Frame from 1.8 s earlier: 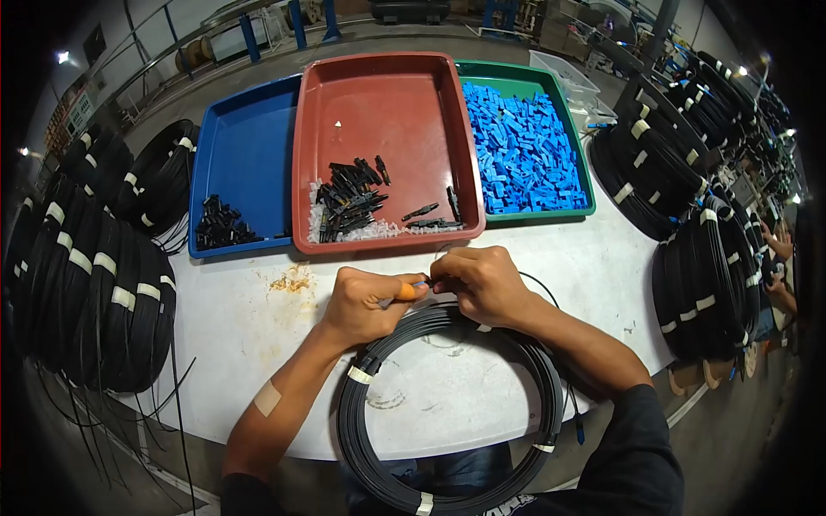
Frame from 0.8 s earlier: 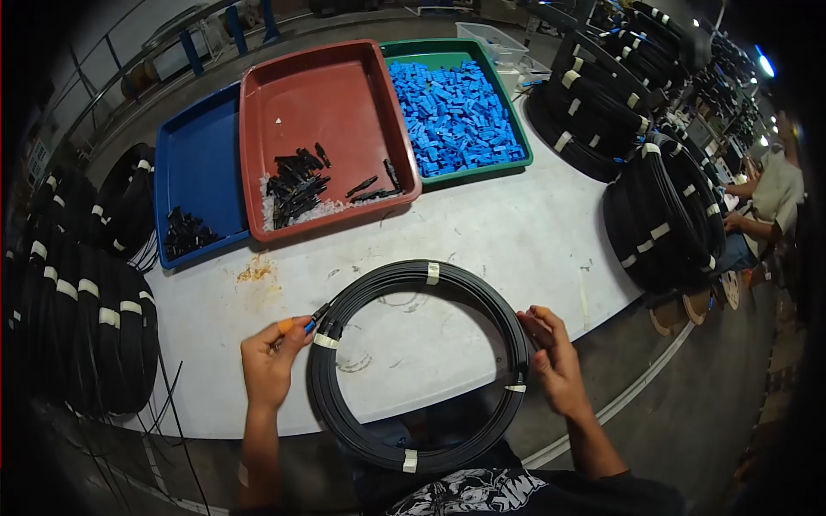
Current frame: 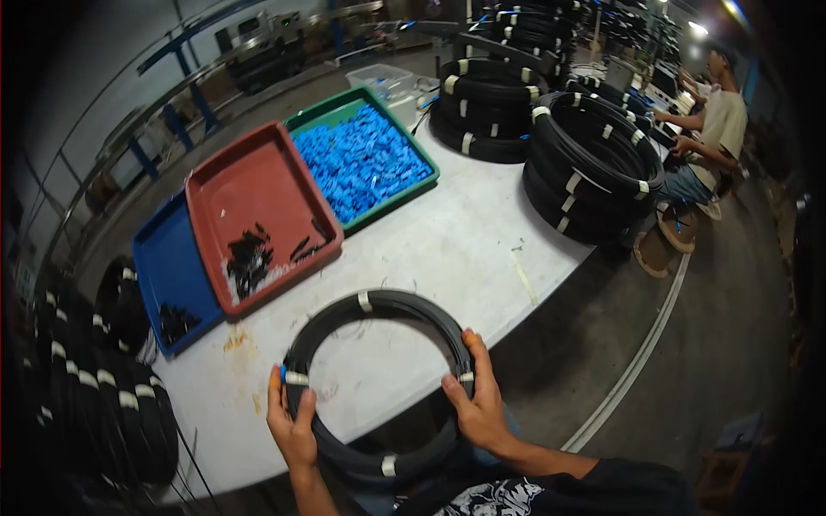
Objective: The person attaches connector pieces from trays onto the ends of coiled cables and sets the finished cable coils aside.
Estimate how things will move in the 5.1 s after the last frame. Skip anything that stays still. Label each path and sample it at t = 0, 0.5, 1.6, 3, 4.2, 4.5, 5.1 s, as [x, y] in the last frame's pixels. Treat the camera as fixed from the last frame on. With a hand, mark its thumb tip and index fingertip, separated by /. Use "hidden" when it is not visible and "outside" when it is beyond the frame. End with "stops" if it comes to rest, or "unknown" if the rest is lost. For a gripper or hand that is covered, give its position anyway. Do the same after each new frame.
black cable coil with white tape: [378, 383] [389, 362] [497, 78] [491, 82] hidden hidden hidden
left hand: [310, 391]/[278, 366] [320, 397]/[287, 367] [453, 70]/[431, 63] [447, 73]/[431, 60] [74, 433]/[80, 427] unknown
right hand: [445, 380]/[467, 335] [461, 367]/[476, 324] [546, 67]/[551, 60] [539, 76]/[533, 62] [127, 280]/[136, 282] unknown

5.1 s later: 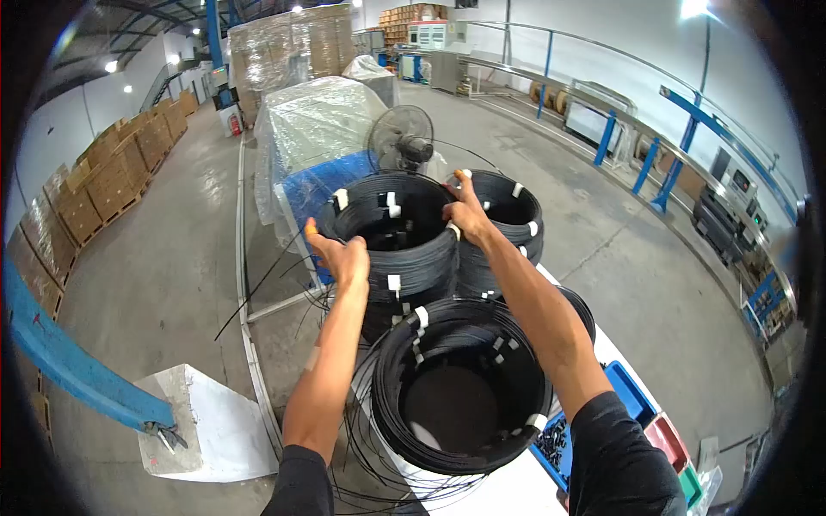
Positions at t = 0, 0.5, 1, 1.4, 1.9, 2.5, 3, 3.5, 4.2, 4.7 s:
black cable coil with white tape: [390, 217] [533, 478] outside outside outside outside outside outside stops
left hand: [357, 241]/[311, 223] outside/[359, 494] outside outside outside outside outside outside [550, 456]/[552, 452] outside
right hand: [443, 214]/[454, 171] [605, 440]/[633, 348] outside outside outside outside [571, 515]/[575, 508] outside outside outside

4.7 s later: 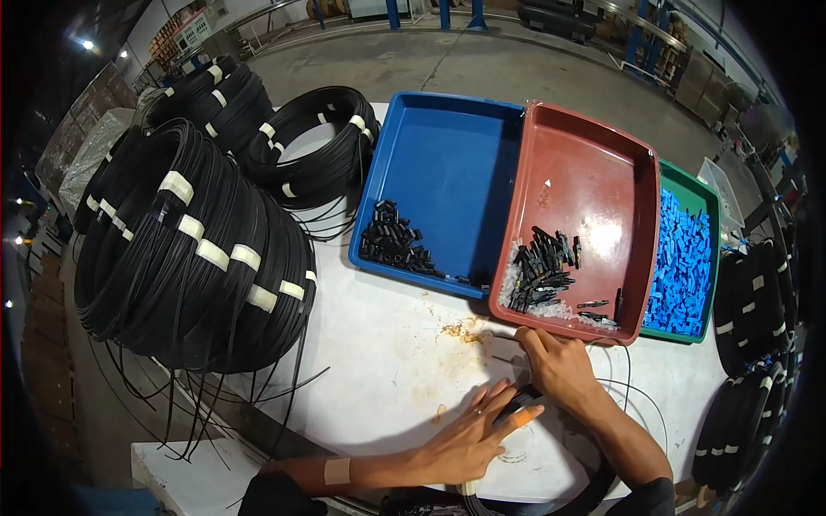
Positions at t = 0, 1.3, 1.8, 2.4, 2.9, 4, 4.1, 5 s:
black cable coil with white tape: [536, 462] [541, 466] [542, 462] [547, 455] [531, 454] [530, 437] [531, 438] [538, 459]
small black connector boot: hidden [467, 234] [566, 351] [570, 362] [388, 231] hidden hidden hidden
small black connector boot: hidden hidden hidden hidden hidden hidden [419, 238] [565, 348]
left hand: [510, 453]/[537, 404] [475, 238]/[480, 221] [559, 354]/[565, 343] [563, 364]/[571, 354] [385, 230]/[393, 220] [410, 228]/[422, 221] [409, 233]/[424, 232] [564, 353]/[573, 338]
right hand: [529, 359]/[524, 336] [552, 353]/[547, 342] [595, 362]/[601, 356] [596, 370]/[602, 367] [581, 375]/[587, 373] [567, 374]/[566, 368] [569, 375]/[567, 369] [598, 359]/[604, 357]

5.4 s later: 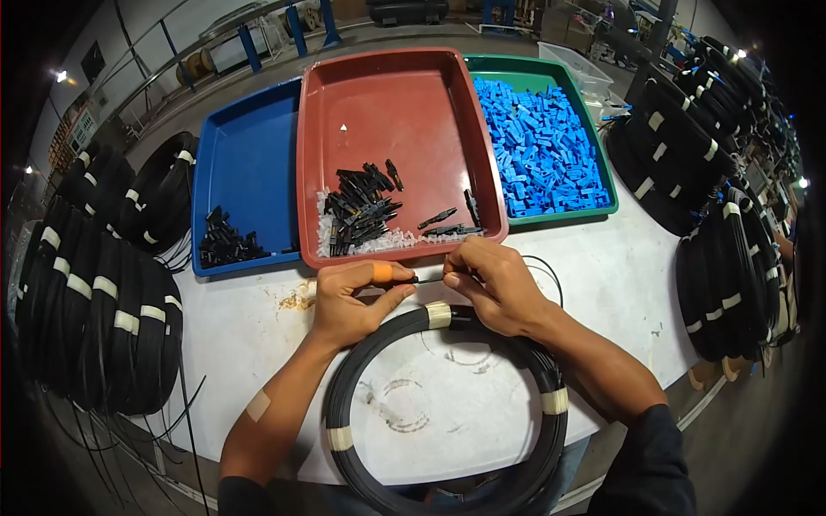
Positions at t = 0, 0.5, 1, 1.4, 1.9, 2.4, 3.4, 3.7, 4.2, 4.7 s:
black cable coil with white tape: [445, 415] [440, 401] [443, 414] [444, 420] [442, 425] [445, 428] [436, 396] [435, 385] [442, 410] [448, 428]
small black connector boot: [412, 277] [417, 286] [418, 289] [426, 306] [432, 316] [429, 318] hidden hidden hidden hidden
black connector body: hidden hidden hidden hidden hidden hidden hidden hidden [391, 209] [410, 289]
left hand: [409, 289]/[406, 274] [409, 294]/[413, 282] [409, 297]/[413, 288] [416, 314]/[415, 304] [417, 324]/[416, 301] [417, 328]/[416, 318] [375, 197]/[376, 184] [381, 207]/[380, 198] [394, 223]/[393, 201] [421, 300]/[421, 278]
right hand: [450, 278]/[455, 273] [449, 281]/[453, 275] [453, 286]/[456, 282] [454, 304]/[456, 296] [455, 319]/[452, 306] [445, 332]/[437, 318] [448, 332]/[439, 318] [448, 337]/[437, 319] [448, 320]/[440, 303] [461, 316]/[455, 305]

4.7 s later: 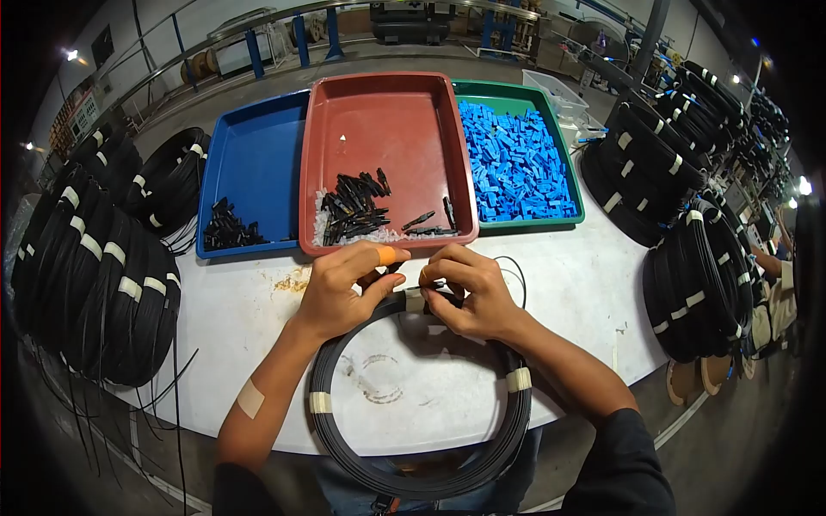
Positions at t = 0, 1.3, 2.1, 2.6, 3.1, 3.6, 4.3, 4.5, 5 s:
small black connector boot: hidden hidden hidden [420, 277] [415, 292] stops
black connector body: [391, 267] [389, 288] [404, 295] [377, 284] [385, 298] [397, 302] [404, 296] stops
left hand: [399, 278]/[400, 258] [400, 297]/[396, 281] [401, 303]/[397, 292] [390, 288]/[386, 276] [399, 303]/[401, 287] [409, 308]/[403, 258] [394, 301]/[396, 287] stops
right hand: [432, 293]/[427, 283] [434, 294]/[422, 283] [418, 297]/[418, 299] [431, 288]/[432, 270] [438, 295]/[425, 289] [432, 301]/[423, 293] [434, 296]/[429, 287] [422, 301]/[421, 285] [420, 302]/[421, 286]

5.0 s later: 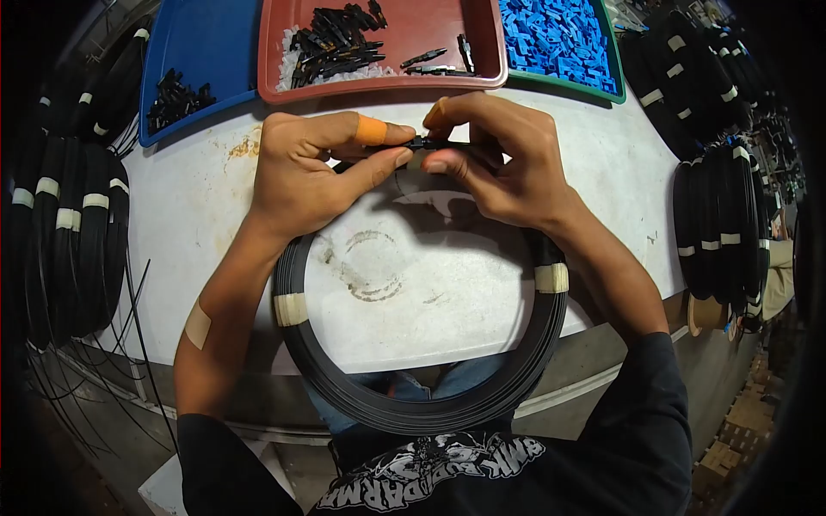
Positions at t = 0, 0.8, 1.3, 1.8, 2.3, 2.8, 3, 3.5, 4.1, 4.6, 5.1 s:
black cable coil with white tape: [421, 290] [422, 278] [425, 279] [425, 284] [421, 295] [423, 284] [421, 264] [419, 254] [423, 253] [422, 256] [432, 286]
black connector body: [409, 144] [415, 147] [417, 152] [413, 151] [387, 144] [393, 169] [390, 163] [391, 172] [393, 168] [394, 162] [403, 137]
left hand: [398, 157]/[404, 132] [399, 158]/[404, 136] [404, 161]/[408, 140] [402, 161]/[407, 137] [389, 150]/[388, 97] [341, 98]/[339, 53] [310, 53]/[324, 35] [350, 73]/[369, 70] [376, 73]/[389, 69] [377, 69]/[380, 64] [374, 74]/[373, 65]
right hand: [434, 156]/[437, 131] [441, 156]/[443, 134] [435, 164]/[435, 140] [438, 163]/[433, 136] [462, 174]/[411, 138] [454, 182]/[406, 133] [453, 181]/[411, 135] [452, 186]/[413, 146] [451, 183]/[418, 146] [449, 175]/[421, 138] [448, 154]/[430, 124]

